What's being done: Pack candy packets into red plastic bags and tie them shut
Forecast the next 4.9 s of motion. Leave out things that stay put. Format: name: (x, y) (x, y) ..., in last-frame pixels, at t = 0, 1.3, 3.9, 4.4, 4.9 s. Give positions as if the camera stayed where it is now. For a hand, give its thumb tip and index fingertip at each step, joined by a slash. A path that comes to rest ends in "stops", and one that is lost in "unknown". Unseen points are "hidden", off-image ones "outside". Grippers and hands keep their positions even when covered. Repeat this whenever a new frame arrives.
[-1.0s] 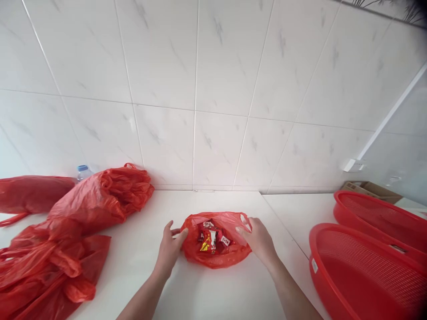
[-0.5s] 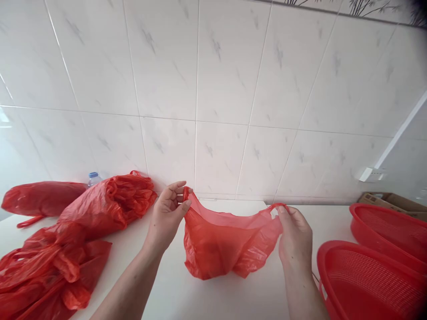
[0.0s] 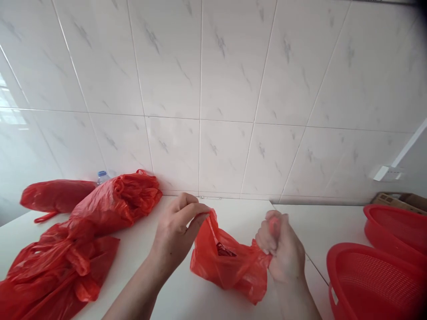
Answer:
red plastic bag with candy packets: (228, 262) (232, 273) (142, 239) hidden hidden
left hand: (203, 213)/(210, 215) (223, 230)/(222, 239) (122, 244)/(127, 240) unknown
right hand: (283, 214)/(266, 220) (236, 240)/(223, 248) (227, 244)/(226, 240) (219, 252)/(217, 250) (223, 252)/(218, 248)

